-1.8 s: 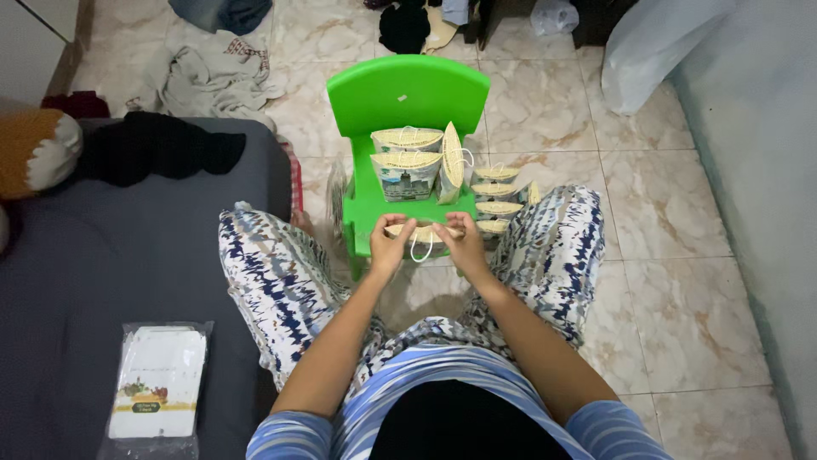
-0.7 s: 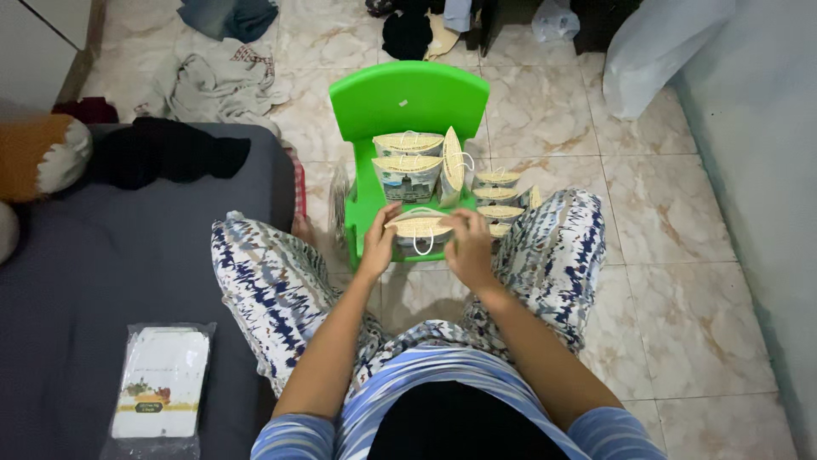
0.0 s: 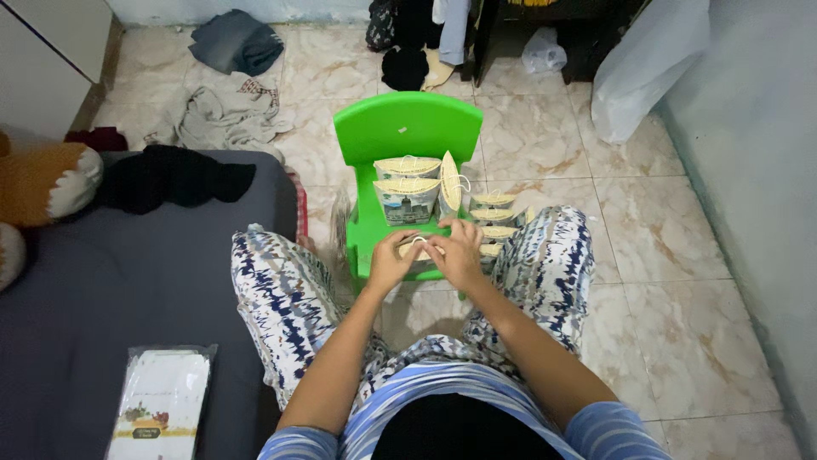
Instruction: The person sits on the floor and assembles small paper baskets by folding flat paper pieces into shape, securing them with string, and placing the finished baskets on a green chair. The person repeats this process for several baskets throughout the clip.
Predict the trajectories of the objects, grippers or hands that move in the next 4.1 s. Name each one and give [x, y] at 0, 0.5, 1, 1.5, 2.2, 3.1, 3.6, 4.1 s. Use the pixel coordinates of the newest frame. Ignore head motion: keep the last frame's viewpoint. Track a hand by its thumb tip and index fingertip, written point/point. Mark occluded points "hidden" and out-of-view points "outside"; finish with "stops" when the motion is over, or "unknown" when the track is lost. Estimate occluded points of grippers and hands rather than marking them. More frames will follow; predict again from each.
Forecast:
left hand: [418, 244]/[416, 233] [417, 242]/[411, 239] [417, 247]/[416, 239] [421, 272]/[422, 243] [416, 267]/[415, 242] [415, 267]/[416, 245] [406, 264]/[408, 237] [391, 265]/[408, 245]
right hand: [424, 247]/[429, 244] [431, 229]/[432, 224] [424, 230]/[423, 234] [434, 223]/[431, 220] [437, 265]/[433, 242] [438, 265]/[431, 246] [438, 262]/[436, 239] [444, 263]/[443, 241]

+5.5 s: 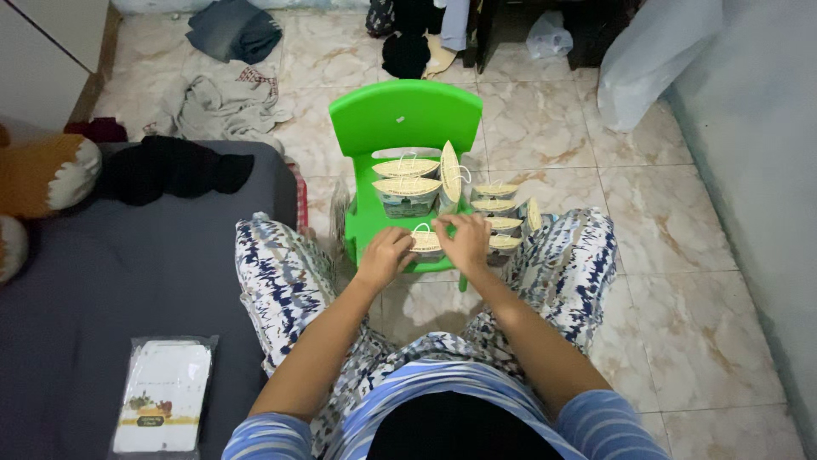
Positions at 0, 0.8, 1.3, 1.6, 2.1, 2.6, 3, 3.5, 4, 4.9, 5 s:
printed paper basket with string handle: [425, 244] [431, 250] [426, 246] [415, 228] [422, 180] [404, 128] [400, 130] [401, 135] [401, 130] [411, 125] [411, 125]
left hand: [411, 257]/[410, 243] [414, 261]/[414, 248] [412, 257]/[411, 244] [402, 244]/[393, 225] [395, 196]/[360, 161] [383, 156]/[365, 135] [381, 155]/[364, 136] [383, 161]/[365, 142] [388, 162]/[368, 139] [349, 225]/[340, 224] [350, 237]/[346, 237]
right hand: [435, 226]/[440, 221] [426, 221]/[430, 215] [427, 229]/[429, 222] [429, 251]/[430, 208] [428, 201]/[440, 175] [412, 146]/[427, 118] [407, 146]/[430, 128] [408, 150]/[433, 129] [422, 146]/[452, 121] [355, 236]/[352, 234] [358, 237]/[353, 235]

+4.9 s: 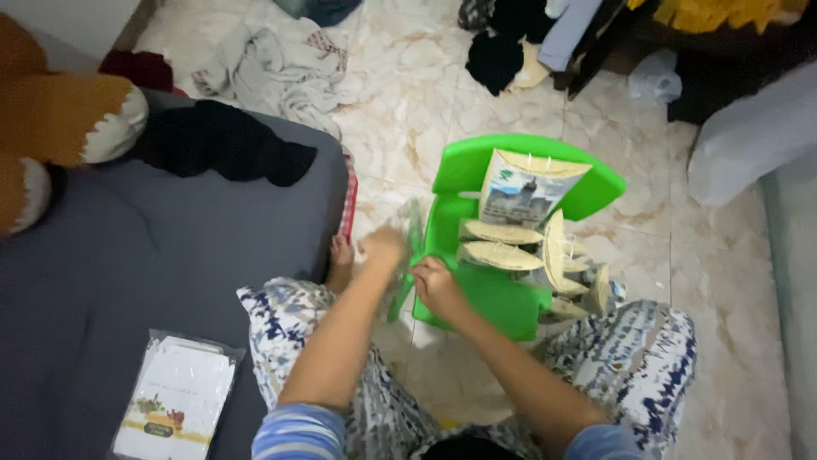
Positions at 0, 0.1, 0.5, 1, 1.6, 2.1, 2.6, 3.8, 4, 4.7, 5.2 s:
folding paper basket blank: hidden hidden hidden hidden [398, 226] [469, 254] [517, 311] [511, 317] [511, 314] [513, 294] [525, 303]
left hand: [402, 250]/[390, 244] [397, 261]/[392, 258] [373, 246]/[368, 246] [375, 245]/[370, 249] [376, 256]/[364, 236] [465, 303]/[424, 205] [526, 365]/[477, 260] [518, 333]/[514, 307] [517, 334]/[513, 306] [514, 335]/[500, 276] [515, 336]/[508, 280]
right hand: [413, 276]/[410, 273] [416, 276]/[411, 272] [395, 254]/[390, 251] [382, 249]/[390, 247] [398, 250]/[404, 249] [498, 281]/[503, 277] [535, 340]/[547, 329] [519, 322]/[522, 305] [520, 325]/[525, 305] [510, 340]/[542, 319] [510, 343]/[525, 315]

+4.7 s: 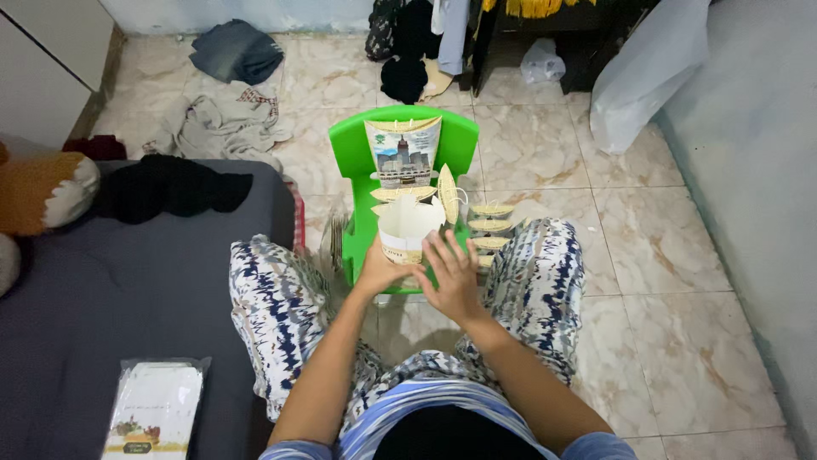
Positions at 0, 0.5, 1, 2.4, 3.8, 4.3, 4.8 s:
folding paper basket blank: [410, 233] [420, 237] [407, 228] [413, 231] [409, 229] [438, 241] [426, 254]
left hand: [423, 269]/[403, 226] [423, 270]/[408, 226] [424, 256]/[387, 214] [426, 260]/[390, 223] [429, 258]/[379, 221] [433, 280]/[402, 235] [434, 286]/[409, 232]
right hand: [416, 271]/[428, 241] [413, 272]/[417, 243] [417, 268]/[443, 237] [413, 281]/[425, 250] [420, 272]/[450, 238] [438, 271]/[469, 220] [432, 284]/[449, 231]

